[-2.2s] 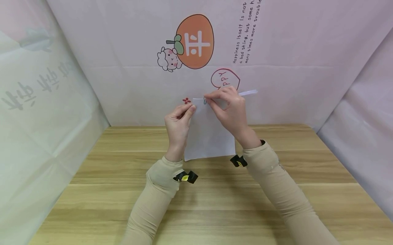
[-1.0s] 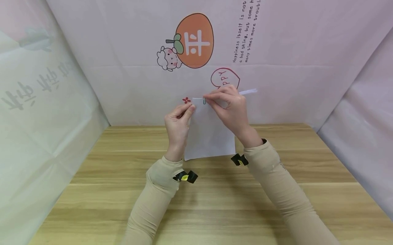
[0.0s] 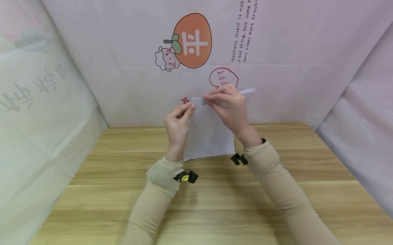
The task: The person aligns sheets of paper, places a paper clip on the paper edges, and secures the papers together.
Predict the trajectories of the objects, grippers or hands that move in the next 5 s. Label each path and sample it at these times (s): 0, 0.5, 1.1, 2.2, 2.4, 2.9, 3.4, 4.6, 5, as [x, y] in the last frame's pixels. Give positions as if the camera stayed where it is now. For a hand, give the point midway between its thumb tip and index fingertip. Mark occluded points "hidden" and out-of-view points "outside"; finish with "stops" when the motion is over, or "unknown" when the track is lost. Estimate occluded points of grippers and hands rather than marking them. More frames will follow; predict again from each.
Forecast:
green paper clip: [204, 101] [205, 102] [205, 102] [198, 100] [196, 99] [193, 98] [192, 97] [189, 95] [189, 95]
left hand: [198, 104] [198, 104] [198, 104] [193, 103] [192, 103] [188, 102] stops
right hand: [209, 99] [209, 99] [209, 99] [225, 96] [229, 95] [241, 93] [250, 90] [238, 120] [238, 122]

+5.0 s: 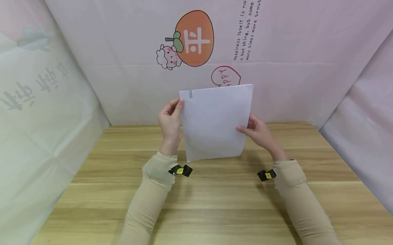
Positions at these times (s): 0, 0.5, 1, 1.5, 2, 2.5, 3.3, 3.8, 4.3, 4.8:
stack of white paper sheets: [216, 123] [216, 125] [216, 125] [216, 127] [215, 134] [216, 140] [215, 146] [215, 149] [215, 153] [216, 155]
green paper clip: [190, 94] [191, 92] [191, 88] [193, 89] [193, 94] [194, 99] [196, 107] [197, 112] [198, 117] [199, 122]
left hand: [187, 100] [192, 105] [191, 104] [192, 105] [193, 109] [194, 112] [195, 119] [196, 122] [197, 126] [199, 129]
right hand: [241, 122] [241, 120] [241, 119] [241, 121] [241, 123] [241, 127] [241, 133] [241, 134] [244, 135] [241, 141]

